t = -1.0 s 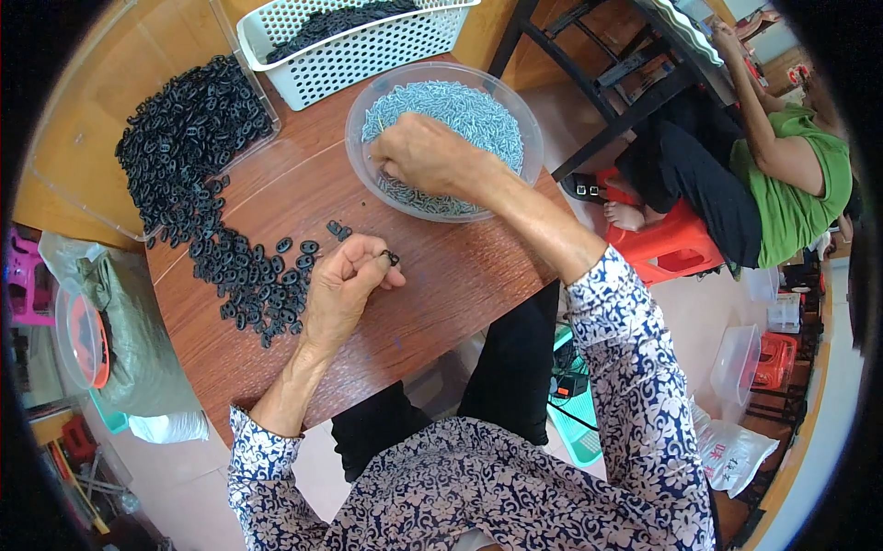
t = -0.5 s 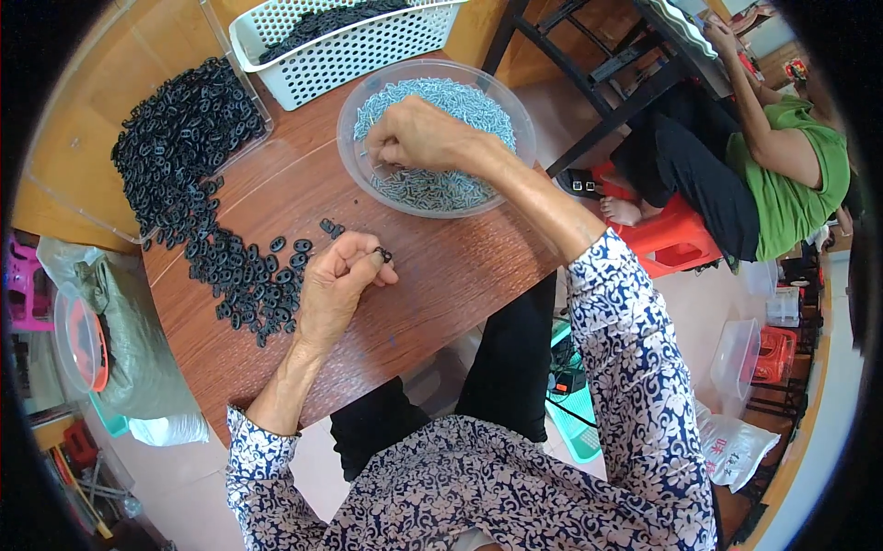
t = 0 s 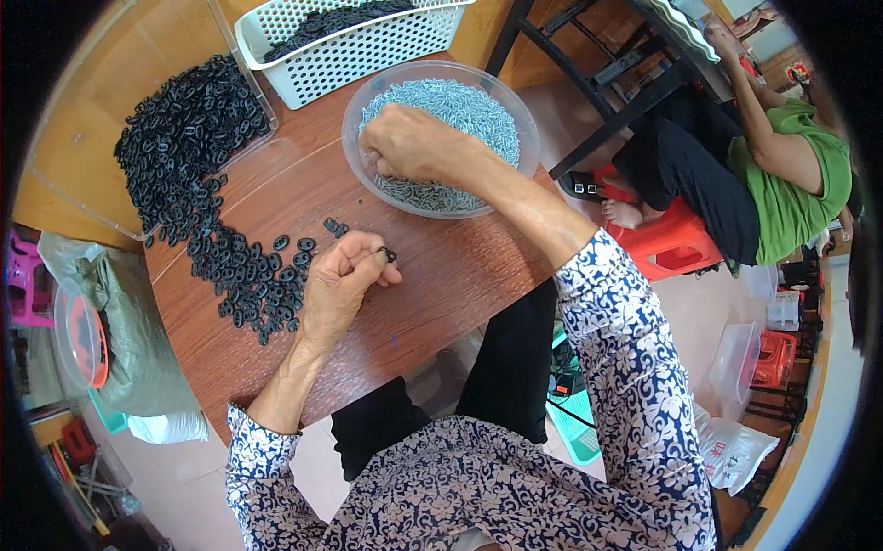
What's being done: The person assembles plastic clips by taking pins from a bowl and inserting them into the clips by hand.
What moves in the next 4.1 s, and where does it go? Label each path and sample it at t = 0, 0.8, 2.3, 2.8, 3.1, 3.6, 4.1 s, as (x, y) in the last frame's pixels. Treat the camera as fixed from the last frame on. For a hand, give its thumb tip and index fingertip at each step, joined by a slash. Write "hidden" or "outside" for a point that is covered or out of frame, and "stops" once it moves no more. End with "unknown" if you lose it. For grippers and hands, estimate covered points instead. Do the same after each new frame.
small silver metal pins: hidden (375, 142) (394, 246) stops
right hand: (380, 154)/(384, 151) (396, 156)/(395, 154) (396, 250)/(390, 245) (397, 254)/(390, 247) (394, 250)/(393, 240) (394, 255)/(395, 245) (393, 247)/(389, 244)

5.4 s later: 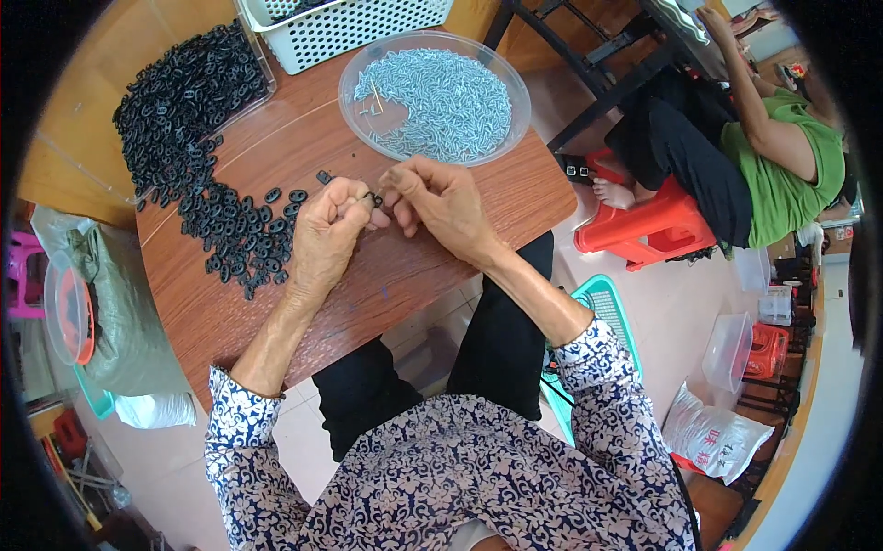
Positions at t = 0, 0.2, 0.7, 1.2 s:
left hand: (366, 203)/(371, 206) (366, 206)/(372, 207) (365, 196)/(374, 196) (265, 196)/(266, 185)

